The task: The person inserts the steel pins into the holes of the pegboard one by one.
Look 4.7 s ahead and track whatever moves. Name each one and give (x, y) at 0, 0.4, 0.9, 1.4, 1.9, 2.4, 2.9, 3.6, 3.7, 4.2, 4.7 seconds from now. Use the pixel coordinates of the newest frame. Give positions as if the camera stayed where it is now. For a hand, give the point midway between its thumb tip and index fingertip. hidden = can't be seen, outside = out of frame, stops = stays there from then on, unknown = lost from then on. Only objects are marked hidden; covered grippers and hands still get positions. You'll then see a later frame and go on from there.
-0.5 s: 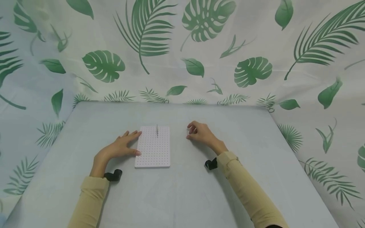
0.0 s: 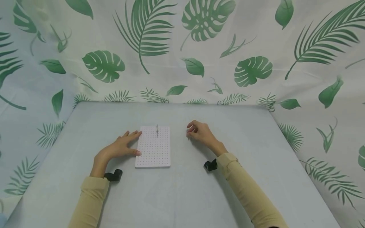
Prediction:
thin steel pin: (189, 130) (189, 129) (188, 129) (185, 129) (179, 129) (173, 128) (170, 129) (165, 130) (163, 131) (160, 133) (158, 134)
right hand: (194, 131) (194, 131) (192, 130) (189, 130) (184, 130) (178, 130) (175, 131) (170, 131) (170, 131) (167, 131) (166, 132)

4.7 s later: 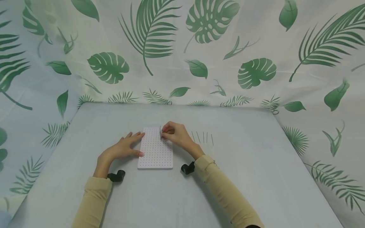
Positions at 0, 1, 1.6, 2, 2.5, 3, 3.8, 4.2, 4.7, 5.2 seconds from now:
right hand: (169, 133) (167, 136) (167, 137) (174, 134) (186, 132) (195, 131) (199, 135) stops

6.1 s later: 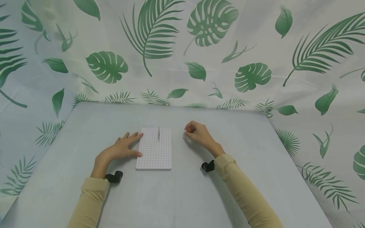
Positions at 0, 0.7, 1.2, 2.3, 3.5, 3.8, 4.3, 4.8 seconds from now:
thin steel pin: (187, 130) (179, 128) (175, 127) (166, 128) (163, 131) stops
right hand: (191, 131) (182, 129) (178, 127) (170, 128) (170, 130) (172, 131) (178, 129) (184, 128)

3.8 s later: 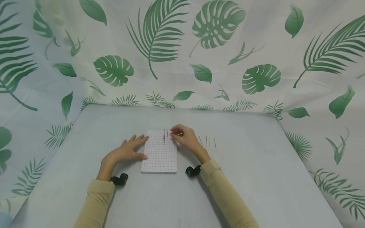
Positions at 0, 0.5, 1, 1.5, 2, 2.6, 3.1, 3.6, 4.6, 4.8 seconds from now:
thin steel pin: (200, 140) (200, 140) (200, 140) (200, 140) (200, 138) (200, 140) (202, 138) (204, 135) (197, 134) (194, 134)
right hand: (178, 133) (184, 131) (190, 131) (201, 133) (206, 139) (206, 141) (208, 139) (209, 136) (202, 135) (199, 134)

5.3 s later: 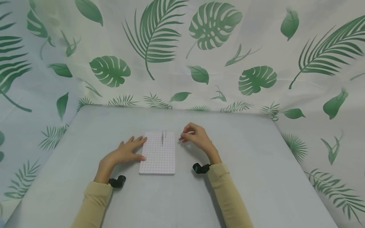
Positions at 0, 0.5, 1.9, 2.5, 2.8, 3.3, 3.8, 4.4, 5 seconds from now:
thin steel pin: (184, 136) (178, 136) (167, 136) stops
right hand: (189, 134) (184, 134) (175, 135) (173, 135) (174, 136) (177, 136) (186, 137) (195, 137) (208, 137)

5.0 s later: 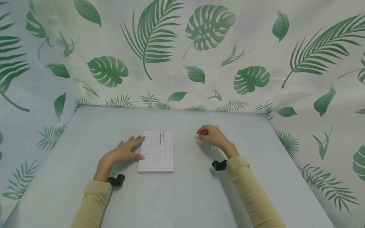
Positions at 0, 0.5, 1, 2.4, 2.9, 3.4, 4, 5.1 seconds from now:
thin steel pin: (201, 141) (201, 140) (200, 140) (202, 140) (203, 136) (202, 134) (195, 135) (185, 134)
right hand: (204, 136) (207, 139) (207, 140) (207, 141) (208, 139) (205, 137) (199, 137) (187, 135)

